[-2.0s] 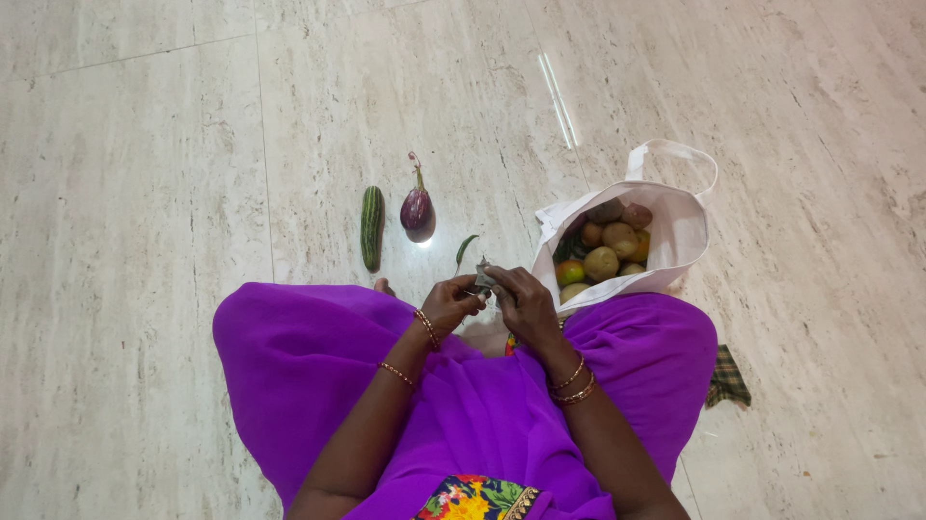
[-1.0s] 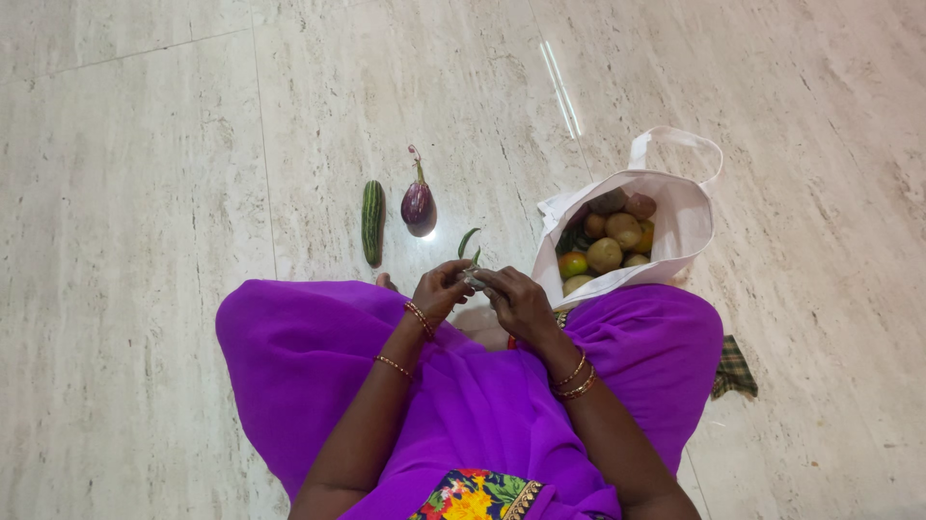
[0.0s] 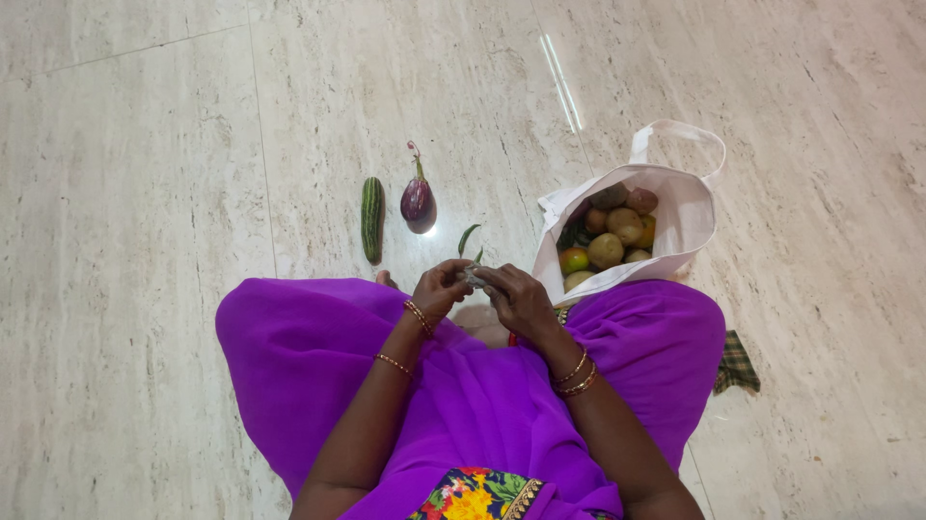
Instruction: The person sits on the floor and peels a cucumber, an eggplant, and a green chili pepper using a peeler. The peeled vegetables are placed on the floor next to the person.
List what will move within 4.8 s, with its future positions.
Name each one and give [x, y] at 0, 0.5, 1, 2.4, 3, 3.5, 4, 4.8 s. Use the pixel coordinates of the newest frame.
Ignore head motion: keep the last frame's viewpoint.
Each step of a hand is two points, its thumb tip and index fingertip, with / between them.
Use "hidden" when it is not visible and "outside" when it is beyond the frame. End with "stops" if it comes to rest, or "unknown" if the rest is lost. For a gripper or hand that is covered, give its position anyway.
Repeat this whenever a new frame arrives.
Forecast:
green chili pepper: [475, 266] [482, 286] [470, 278] [475, 275] [475, 288] [469, 273] [477, 288] [478, 291]
right hand: [486, 289]/[476, 269] [498, 279]/[489, 260] [490, 287]/[481, 267] [485, 288]/[479, 270] [500, 276]/[495, 258] [483, 290]/[478, 271] [495, 279]/[491, 261] [493, 281]/[490, 264]

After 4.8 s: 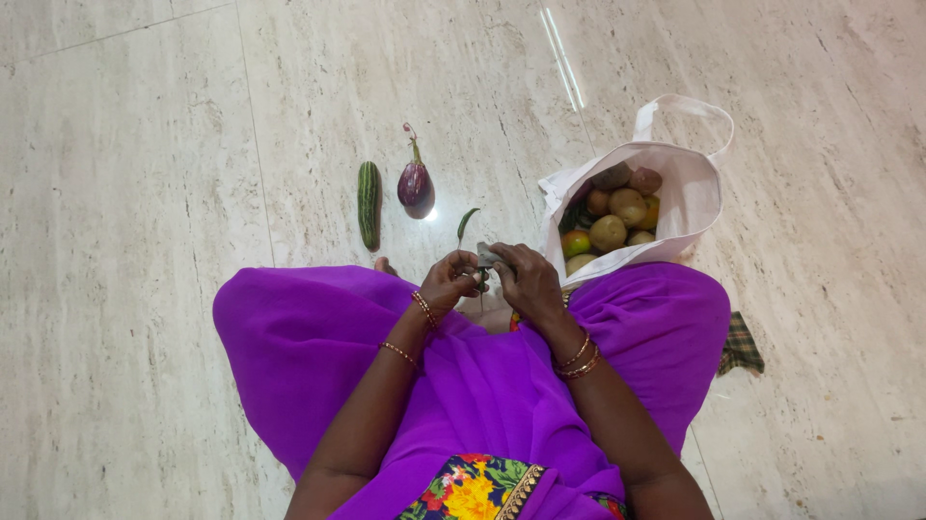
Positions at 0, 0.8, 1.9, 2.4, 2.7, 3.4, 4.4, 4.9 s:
small grey cloth: [488, 256] [486, 257] [473, 266] [488, 252] [475, 268] [495, 251] [561, 224] [678, 217]
green chili pepper: [482, 274] [482, 274] [472, 258] [488, 275] [473, 258] [486, 270] [461, 220] [465, 228]
left hand: [478, 276]/[478, 264] [479, 279]/[476, 260] [471, 274]/[473, 255] [488, 288]/[490, 270] [475, 275]/[476, 255] [484, 280]/[491, 269] [462, 227]/[453, 219] [602, 237]/[602, 229]
right hand: [496, 265]/[492, 247] [493, 265]/[489, 248] [485, 275]/[480, 260] [498, 263]/[493, 247] [488, 276]/[481, 260] [504, 261]/[500, 246] [560, 234]/[565, 217] [678, 217]/[688, 205]

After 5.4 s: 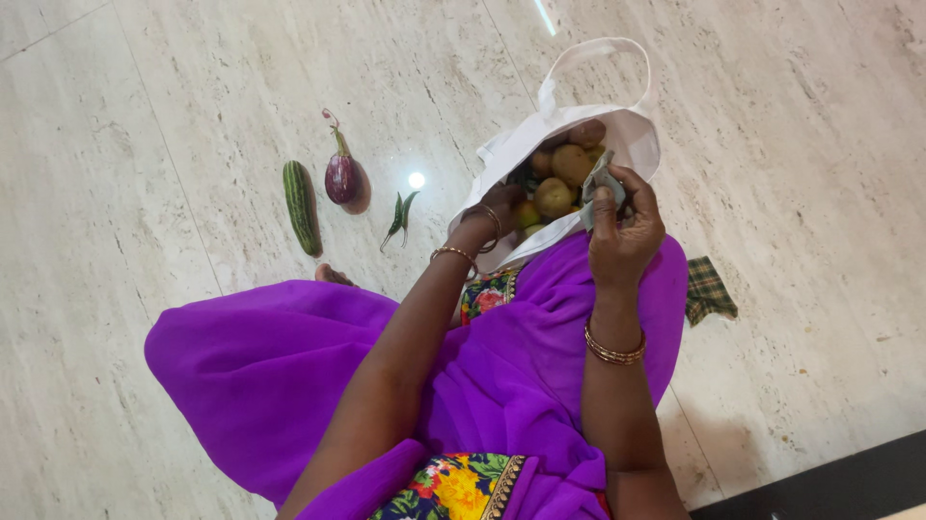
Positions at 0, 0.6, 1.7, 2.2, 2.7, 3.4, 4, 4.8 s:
small grey cloth: [602, 185] [590, 187] [447, 239] [424, 258] [389, 262] [417, 248] [427, 240] [424, 237]
green-orange tomato: hidden hidden [440, 261] [430, 265] [419, 263] [436, 247] [443, 243] [435, 239]
left hand: [524, 218]/[527, 197] [528, 225]/[517, 197] [416, 260]/[436, 231] [421, 266]/[428, 238] [418, 259]/[421, 234] [437, 245]/[429, 225] [444, 243]/[437, 223] [432, 237]/[428, 219]
right hand: [602, 188]/[612, 170] [588, 191]/[597, 173] [461, 254]/[449, 233] [443, 267]/[424, 250] [415, 269]/[388, 251] [444, 260]/[418, 243] [447, 250]/[426, 233] [439, 255]/[427, 227]

